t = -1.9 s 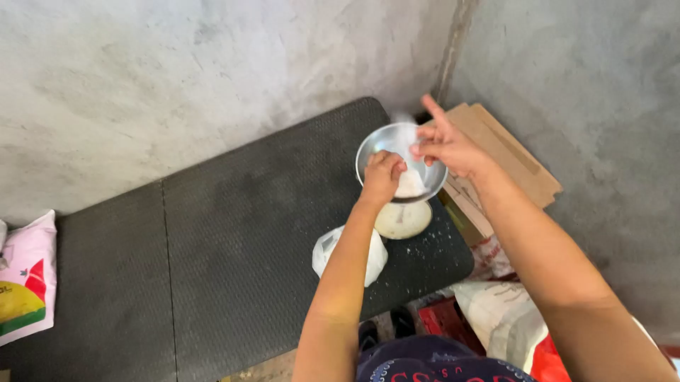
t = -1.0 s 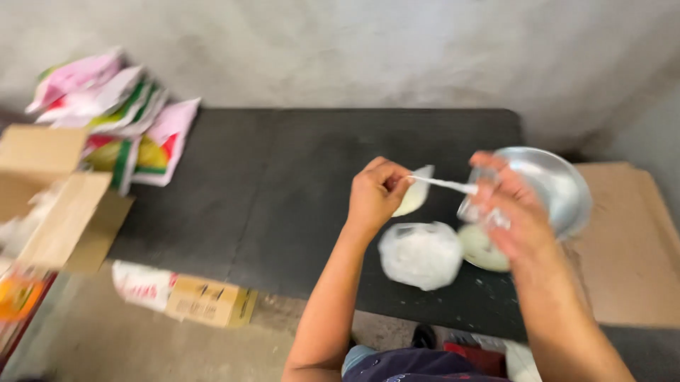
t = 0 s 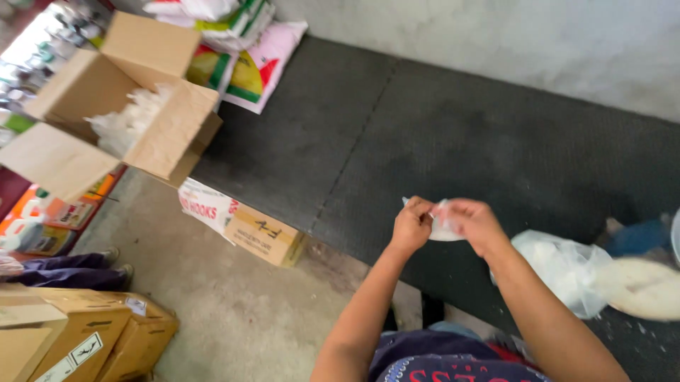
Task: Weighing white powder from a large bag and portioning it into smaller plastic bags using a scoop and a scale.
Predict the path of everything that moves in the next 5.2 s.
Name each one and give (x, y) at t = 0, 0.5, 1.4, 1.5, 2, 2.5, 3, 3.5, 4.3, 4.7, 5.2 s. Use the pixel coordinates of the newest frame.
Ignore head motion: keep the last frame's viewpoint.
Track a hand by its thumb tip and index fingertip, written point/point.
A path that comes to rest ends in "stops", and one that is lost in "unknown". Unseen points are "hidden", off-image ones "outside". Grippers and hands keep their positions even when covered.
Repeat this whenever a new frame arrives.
small plastic bag of white powder: (441, 225) (448, 201) (454, 194) (452, 190) (443, 202) (444, 202) (446, 202) (441, 199) (360, 245) (277, 294) (210, 248)
left hand: (428, 216)/(437, 209) (443, 207)/(447, 207) (446, 207)/(446, 205) (446, 200)/(445, 200) (436, 200)/(439, 202) (446, 209)/(443, 200) (436, 205)/(435, 193) (436, 214)/(429, 201) (340, 260)/(333, 261) (253, 318)/(246, 321) (184, 274)/(177, 275)
right hand: (446, 216)/(439, 210) (451, 218)/(454, 211) (452, 207)/(453, 205) (450, 202)/(451, 202) (448, 201)/(453, 199) (446, 200)/(449, 200) (455, 197)/(457, 193) (450, 200)/(450, 186) (379, 228)/(374, 227) (299, 270)/(294, 269) (236, 225)/(232, 223)

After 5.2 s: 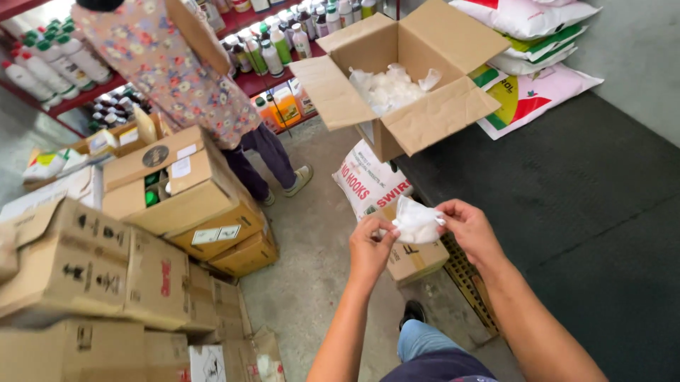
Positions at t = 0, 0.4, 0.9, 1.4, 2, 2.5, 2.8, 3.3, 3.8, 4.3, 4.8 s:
small plastic bag of white powder: (416, 223) (403, 139) (405, 59) (413, 90) hidden hidden hidden hidden hidden hidden hidden
left hand: (396, 231)/(391, 228) (383, 142)/(379, 140) (386, 52)/(384, 49) (409, 82)/(410, 80) (438, 98)/(445, 92) (506, 168)/(517, 163) (552, 239)/(567, 236) (614, 373)/(636, 379) outside outside outside
right hand: (438, 217)/(435, 213) (422, 138)/(420, 135) (423, 64)/(424, 63) (426, 83)/(425, 81) (436, 105)/(447, 94) (506, 175)/(525, 165) (544, 248)/(566, 243) (590, 372)/outside outside outside outside

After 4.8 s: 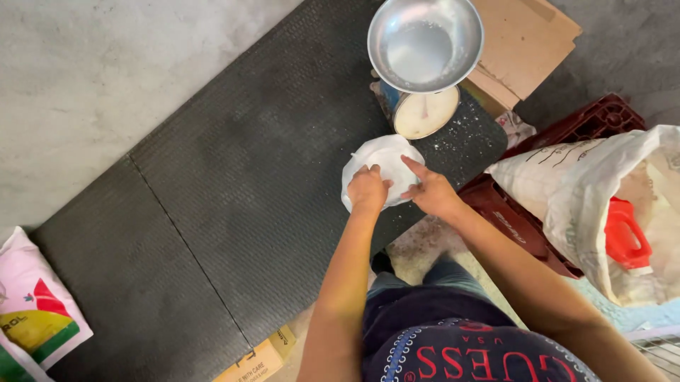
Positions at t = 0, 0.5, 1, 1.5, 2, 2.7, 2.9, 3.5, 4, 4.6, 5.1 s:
translucent white plastic bag: hidden (383, 179) (415, 220) (419, 223) (398, 264) (348, 280) (388, 256) (369, 265) (405, 257) (407, 246) (544, 182)
left hand: (388, 182)/(376, 171) (364, 180)/(364, 181) (356, 224)/(363, 225) (380, 254)/(378, 258) (385, 276)/(373, 280) (365, 283)/(359, 280) (389, 272)/(382, 274) (330, 281)/(335, 274) (398, 277)/(375, 273) (363, 261)/(362, 248) (548, 211)/(539, 178)
right hand: (413, 189)/(403, 157) (437, 192)/(424, 166) (452, 222)/(431, 199) (445, 207)/(441, 217) (414, 236)/(420, 244) (399, 264)/(396, 256) (395, 274)/(389, 265) (396, 254)/(386, 234) (405, 219)/(402, 223) (440, 205)/(428, 206) (570, 150)/(555, 129)

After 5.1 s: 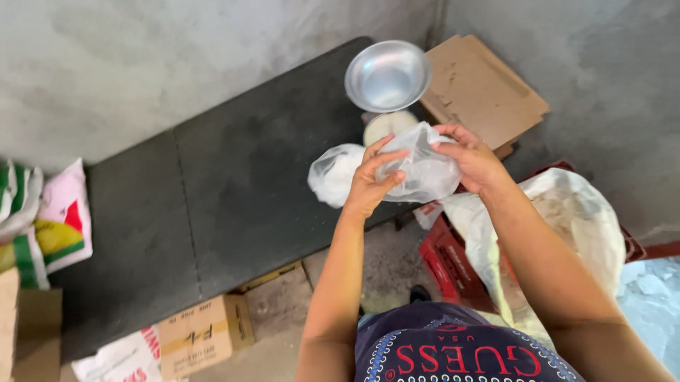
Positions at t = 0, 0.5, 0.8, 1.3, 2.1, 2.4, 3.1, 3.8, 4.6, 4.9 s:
translucent white plastic bag: (419, 164) (408, 101) (388, 80) (374, 74) (380, 85) (376, 76) (380, 70) stops
red plastic scoop: (513, 256) (513, 256) (513, 256) (513, 256) (513, 256) (513, 256) (513, 256) (529, 254) (530, 266) (529, 257)
left hand: (406, 177)/(402, 150) (376, 108)/(375, 70) (359, 93)/(343, 56) (351, 71)/(337, 36) (344, 92)/(334, 54) (354, 94)/(344, 60) (463, 207)/(457, 167) (500, 259)/(488, 227) (489, 252)/(470, 256) (491, 252)/(475, 255)
right hand: (436, 142)/(434, 128) (464, 113)/(448, 97) (434, 82)/(425, 40) (391, 63)/(397, 21) (410, 69)/(396, 42) (399, 69)/(386, 40) (472, 232)/(469, 196) (517, 285)/(549, 266) (531, 284)/(542, 285) (528, 272)/(541, 271)

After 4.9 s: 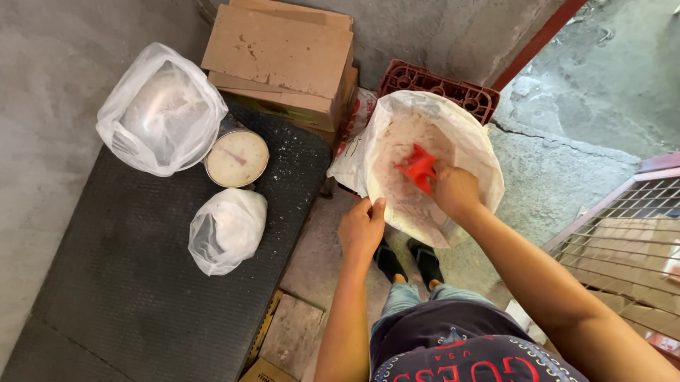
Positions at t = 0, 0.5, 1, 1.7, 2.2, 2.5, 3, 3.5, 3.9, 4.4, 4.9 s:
red plastic scoop: (420, 169) (428, 172) (439, 161) (224, 127) (185, 121) (184, 125) (292, 124) (442, 157) (446, 179) (437, 198) (428, 192)
left hand: (383, 200)/(376, 210) (389, 202)/(380, 223) (406, 189)/(397, 198) (174, 209)/(148, 204) (159, 186)/(137, 180) (155, 187)/(130, 180) (231, 191)/(198, 183) (379, 193)/(362, 179) (361, 163)/(358, 173) (365, 204)/(356, 204) (389, 217)/(380, 231)
right hand: (428, 180)/(437, 170) (443, 185)/(453, 173) (477, 178)/(485, 167) (214, 139)/(214, 118) (155, 125)/(153, 118) (162, 136)/(154, 124) (285, 134)/(293, 130) (483, 169)/(487, 167) (473, 196)/(481, 183) (461, 207)/(463, 193) (442, 202)/(450, 192)

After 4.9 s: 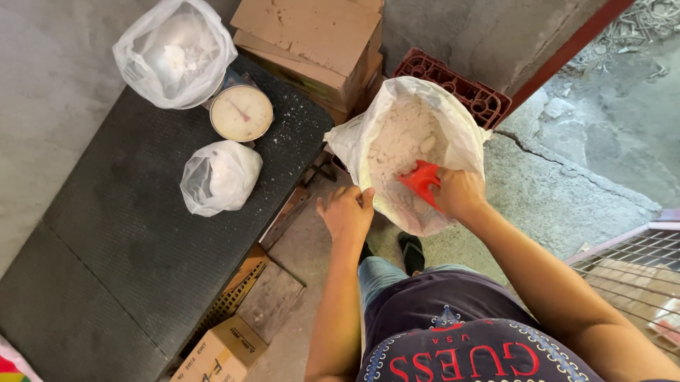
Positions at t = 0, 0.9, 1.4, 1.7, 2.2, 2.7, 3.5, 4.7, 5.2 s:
red plastic scoop: (423, 181) (411, 159) (413, 160) (409, 153) (450, 173) (351, 122) (132, 72) (431, 170) (431, 190)
left hand: (373, 191)/(362, 204) (372, 183)/(365, 190) (374, 182)/(368, 190) (375, 183)/(368, 194) (369, 174)/(357, 169) (272, 167)/(248, 151) (156, 109)/(132, 96) (395, 203)/(371, 207) (375, 200)/(369, 212)
right hand: (431, 189)/(442, 181) (421, 169)/(430, 157) (422, 166)/(431, 161) (416, 162)/(426, 154) (468, 177)/(478, 166) (373, 124)/(384, 113) (144, 68)/(148, 66) (437, 168)/(444, 153) (446, 188)/(453, 188)

